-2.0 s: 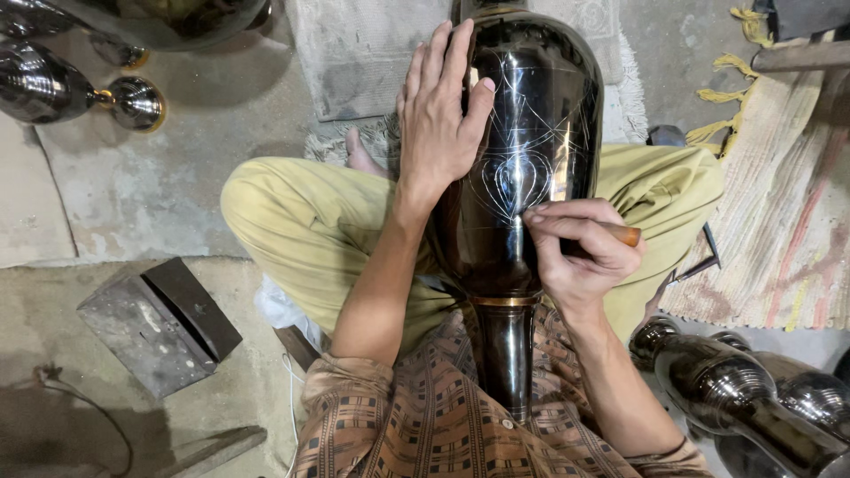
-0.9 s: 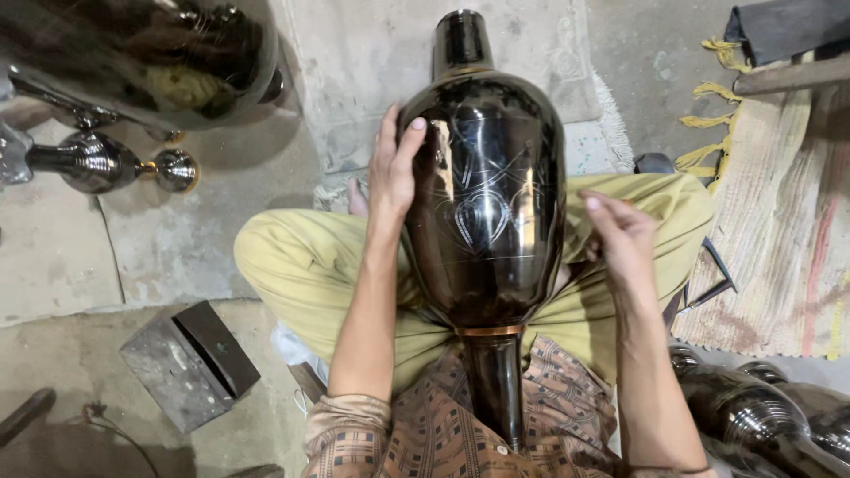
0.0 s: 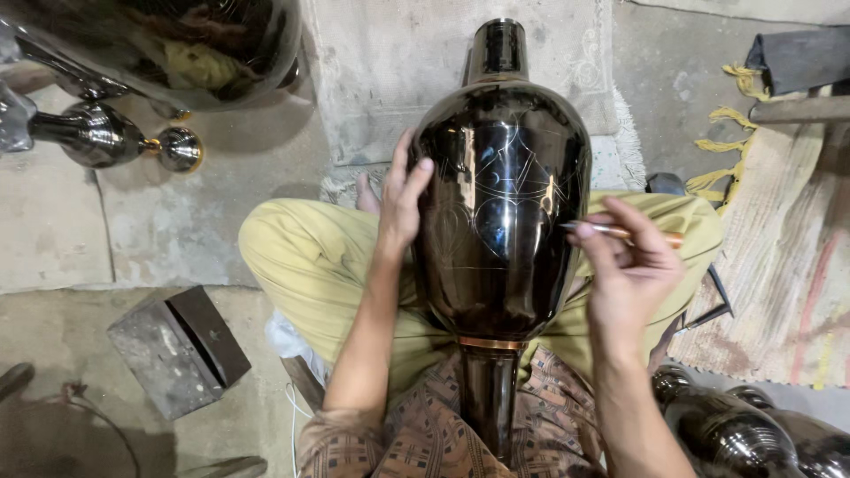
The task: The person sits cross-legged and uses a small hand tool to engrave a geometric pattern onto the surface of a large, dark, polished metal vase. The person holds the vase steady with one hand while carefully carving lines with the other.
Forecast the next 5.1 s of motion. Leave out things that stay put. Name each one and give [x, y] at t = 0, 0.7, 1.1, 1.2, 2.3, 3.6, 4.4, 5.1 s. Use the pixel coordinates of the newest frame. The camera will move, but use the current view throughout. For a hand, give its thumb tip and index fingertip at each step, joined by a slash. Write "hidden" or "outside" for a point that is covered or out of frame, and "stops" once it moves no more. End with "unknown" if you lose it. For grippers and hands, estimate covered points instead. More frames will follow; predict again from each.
large dark polished metal vase: [498, 223] [491, 211] [490, 209] [490, 207] [491, 207] [488, 202] [494, 196] [494, 194]
engraving tool with orange wooden handle: [622, 234] [569, 203] [565, 203] [564, 202] [554, 201] [549, 192] [551, 182] [551, 182]
left hand: [425, 162]/[406, 130] [444, 181]/[417, 140] [442, 182]/[417, 141] [441, 182]/[417, 141] [444, 183]/[416, 139] [444, 181]/[414, 138] stops
right hand: [580, 227]/[602, 199] [517, 190]/[525, 179] [516, 192]/[515, 185] [514, 190]/[511, 184] [506, 198]/[501, 194] [501, 197]/[499, 197] [507, 192]/[503, 196] [503, 188]/[502, 189]

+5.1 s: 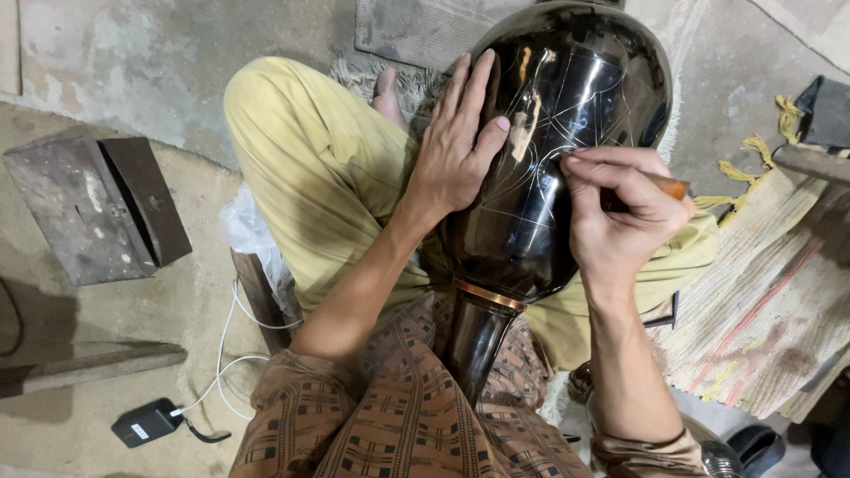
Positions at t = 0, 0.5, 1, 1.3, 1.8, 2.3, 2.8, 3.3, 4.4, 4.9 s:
engraving tool with orange wooden handle: [632, 178] [634, 177] [635, 181] [637, 176] [638, 168] [637, 160] [635, 159] [633, 165] [630, 166] [638, 174]
right hand: [570, 161]/[574, 163] [571, 160]/[577, 160] [572, 159]/[576, 161] [571, 162]/[577, 165] [573, 159]/[574, 168] [571, 160]/[573, 168] [575, 165]/[572, 176] [570, 176]/[569, 185] [567, 176]/[569, 187] [585, 183]/[577, 196]

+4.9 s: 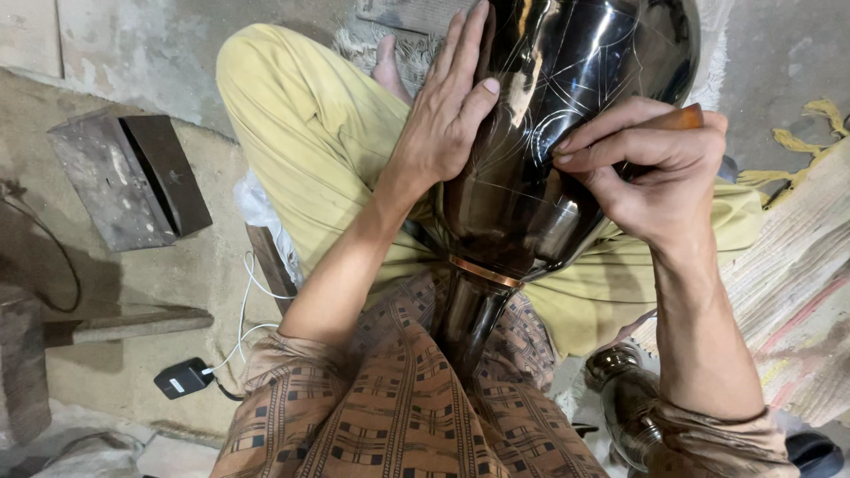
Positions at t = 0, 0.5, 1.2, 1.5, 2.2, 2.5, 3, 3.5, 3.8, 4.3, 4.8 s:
engraving tool with orange wooden handle: [640, 131] [644, 142] [649, 152] [653, 155] [652, 169] [728, 150] [705, 94] [706, 90] [709, 92] [717, 109] [715, 115]
left hand: [488, 82]/[472, 6] [485, 79]/[474, 3] [484, 77]/outside [483, 78]/outside [483, 77]/outside [492, 85]/[493, 3] [505, 78]/outside stops
right hand: [582, 147]/[571, 160] [586, 162]/[577, 172] [594, 171]/[586, 182] [595, 178]/[586, 186] [599, 192]/[594, 199] [665, 139]/[695, 118] [623, 127]/[629, 108] [620, 128]/[627, 115] [622, 125]/[630, 116] [629, 136]/[639, 131] [627, 130]/[636, 130]

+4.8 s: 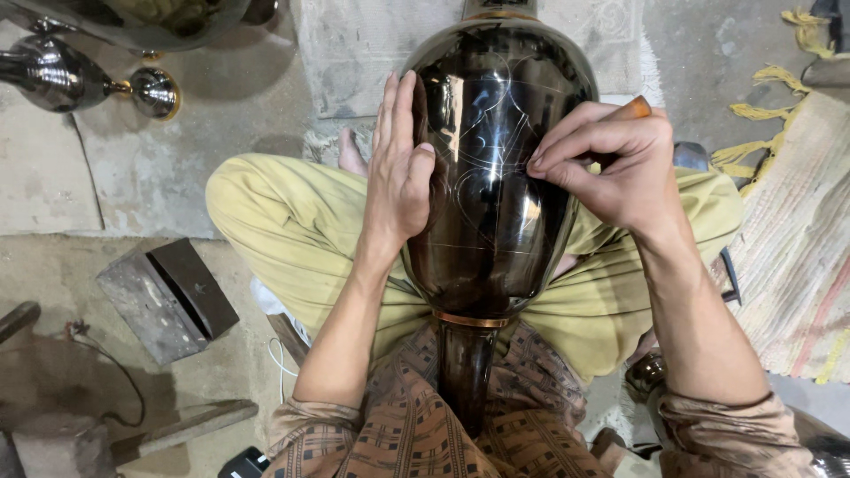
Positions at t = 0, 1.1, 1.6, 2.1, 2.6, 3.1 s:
engraving tool with orange wooden handle: [606, 127] [623, 173] [628, 194] [627, 212] [619, 223] [610, 238]
right hand: [537, 162]/[541, 162] [553, 184]/[558, 182] [558, 189]/[564, 190] [561, 198]/[569, 198] [558, 203]/[566, 203] [551, 209]/[561, 214]

